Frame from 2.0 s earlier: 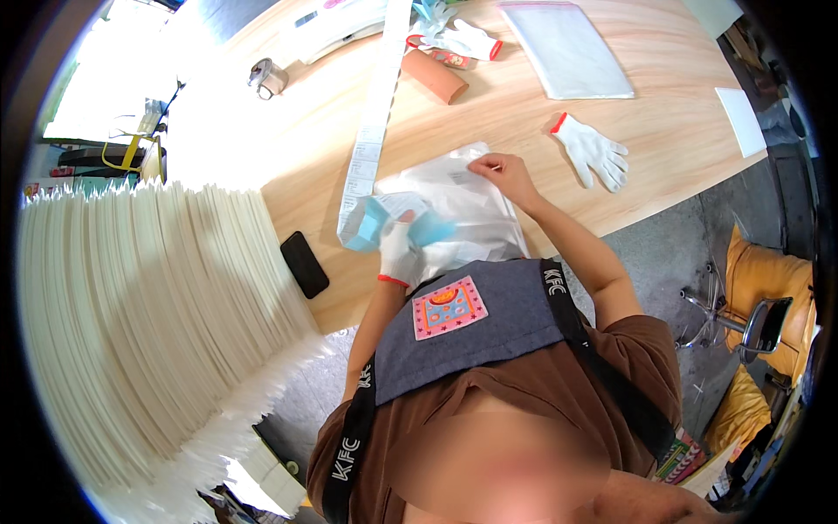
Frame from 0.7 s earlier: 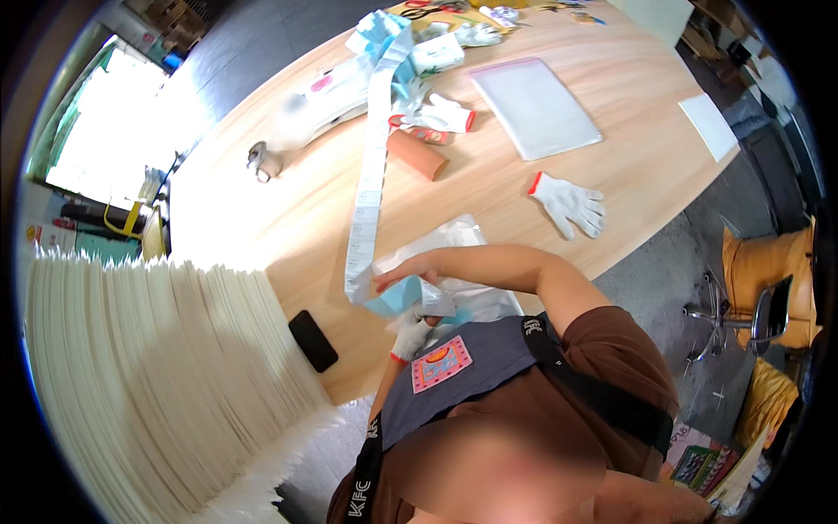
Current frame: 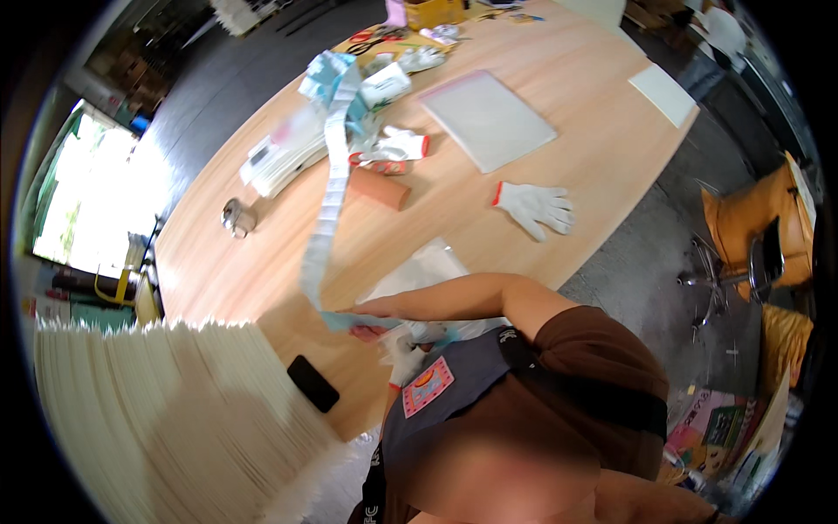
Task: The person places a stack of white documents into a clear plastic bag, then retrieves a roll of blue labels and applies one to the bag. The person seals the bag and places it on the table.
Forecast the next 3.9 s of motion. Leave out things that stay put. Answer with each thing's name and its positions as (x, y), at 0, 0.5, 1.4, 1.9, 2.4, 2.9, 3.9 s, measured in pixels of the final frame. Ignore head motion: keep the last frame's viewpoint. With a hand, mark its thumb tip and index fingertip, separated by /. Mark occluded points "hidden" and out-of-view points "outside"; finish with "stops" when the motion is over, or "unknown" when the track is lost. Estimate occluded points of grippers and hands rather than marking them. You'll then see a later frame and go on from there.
long strip of labels on blue backing: (318, 255) (347, 267) (348, 284) stops
clear plastic bags: (422, 271) (422, 271) (422, 271) (422, 271) (422, 271) (442, 296) (444, 295)
white barcode label: hidden hidden (407, 323) (420, 275) (431, 268) stops
left hand: (433, 340)/(434, 334) (407, 323)/(407, 316) (401, 315)/(401, 304) stops
right hand: (339, 310)/(331, 327) (298, 226)/(273, 203) (419, 316)/(408, 308) (432, 265)/(430, 267) (435, 258)/(439, 255) (437, 265)/(433, 250) (437, 245)/(443, 242)

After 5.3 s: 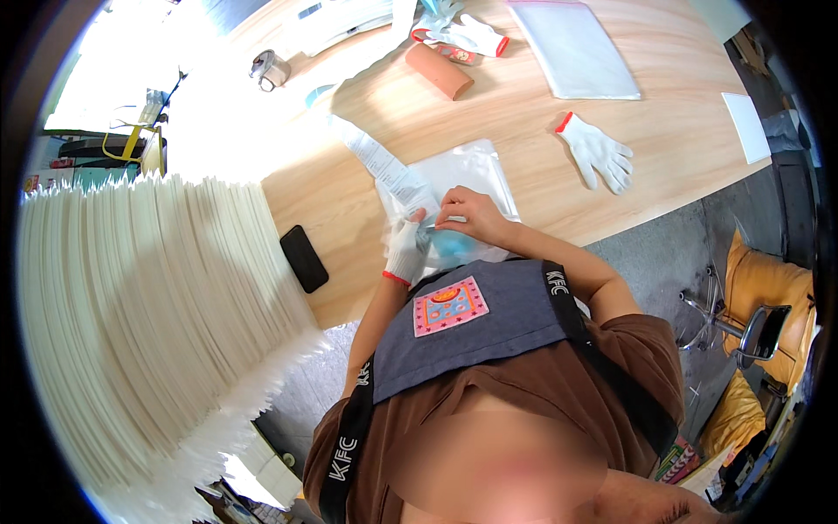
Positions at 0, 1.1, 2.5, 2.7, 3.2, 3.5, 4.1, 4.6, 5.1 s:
long strip of labels on blue backing: (380, 162) (374, 172) (388, 157) (379, 158) (378, 157) (379, 157) (378, 157) (395, 147) (383, 160)
clear plastic bags: (465, 176) (474, 202) (461, 167) (461, 167) (461, 167) (461, 167) (475, 201) (467, 190) (459, 168)
white barcode label: (431, 225) (465, 166) hidden hidden hidden hidden hidden hidden hidden
white barcode label: hidden hidden (433, 220) (444, 206) (470, 168) (470, 169) (470, 166) hidden hidden
right hand: (443, 221)/(443, 217) (474, 167)/(475, 149) (441, 213)/(441, 206) (452, 197)/(452, 197) (475, 159)/(480, 158) (479, 161)/(480, 154) (481, 158)/(479, 154) (482, 248)/(484, 246) (442, 212)/(438, 202)

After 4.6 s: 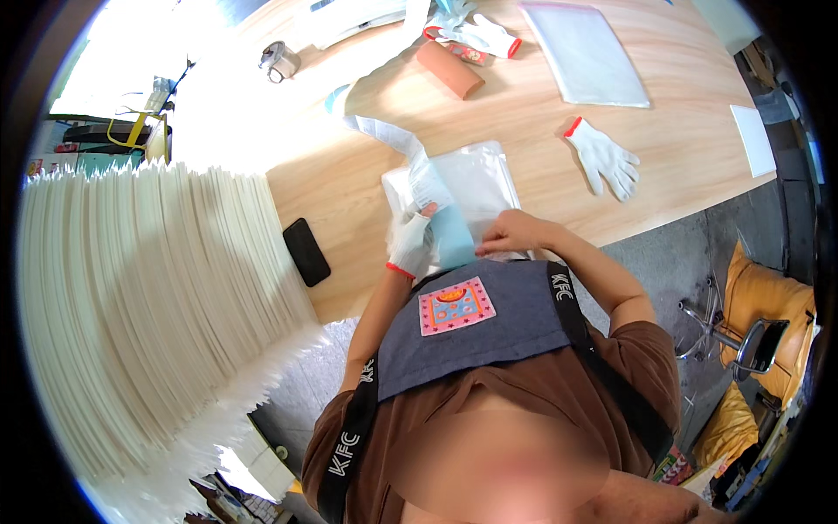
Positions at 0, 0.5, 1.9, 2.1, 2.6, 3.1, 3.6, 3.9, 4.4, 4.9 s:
long strip of labels on blue backing: (403, 144) (391, 156) (391, 153) (390, 154) (392, 151) (395, 155) (408, 148) (393, 158) stops
clear plastic bags: (474, 190) (467, 168) (467, 168) (480, 202) (480, 203) (472, 164) (472, 164) (472, 164) (472, 164) (483, 200)
white barcode label: hidden (432, 213) (477, 167) (477, 164) hidden hidden hidden hidden hidden hidden
white barcode label: hidden hidden hidden hidden hidden hidden (436, 219) (465, 185) (476, 170) (476, 168)
right hand: (486, 249)/(488, 247) (448, 211)/(444, 201) (485, 162)/(487, 149) (486, 161)/(491, 135) (490, 191)/(489, 189) (452, 202)/(451, 194) (450, 214)/(449, 209) (478, 175)/(479, 175) (483, 162)/(488, 160) (485, 163)/(490, 150)

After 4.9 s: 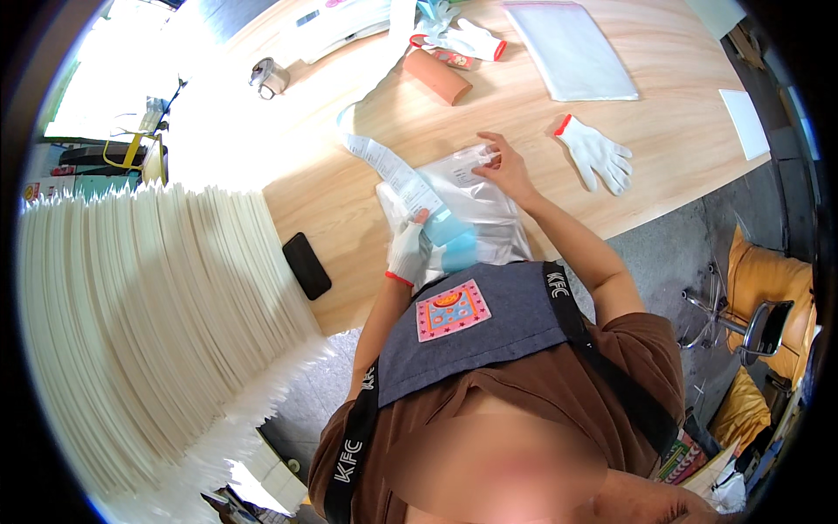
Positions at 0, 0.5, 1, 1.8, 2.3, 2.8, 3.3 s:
white barcode label: hidden hidden hidden (431, 221) (459, 200) (470, 175) (470, 172)
right hand: (477, 167)/(481, 154) (485, 153)/(489, 152) (484, 209)/(484, 207) (445, 215)/(443, 207) (470, 188)/(470, 189) (477, 164)/(482, 163) (478, 169)/(480, 154)

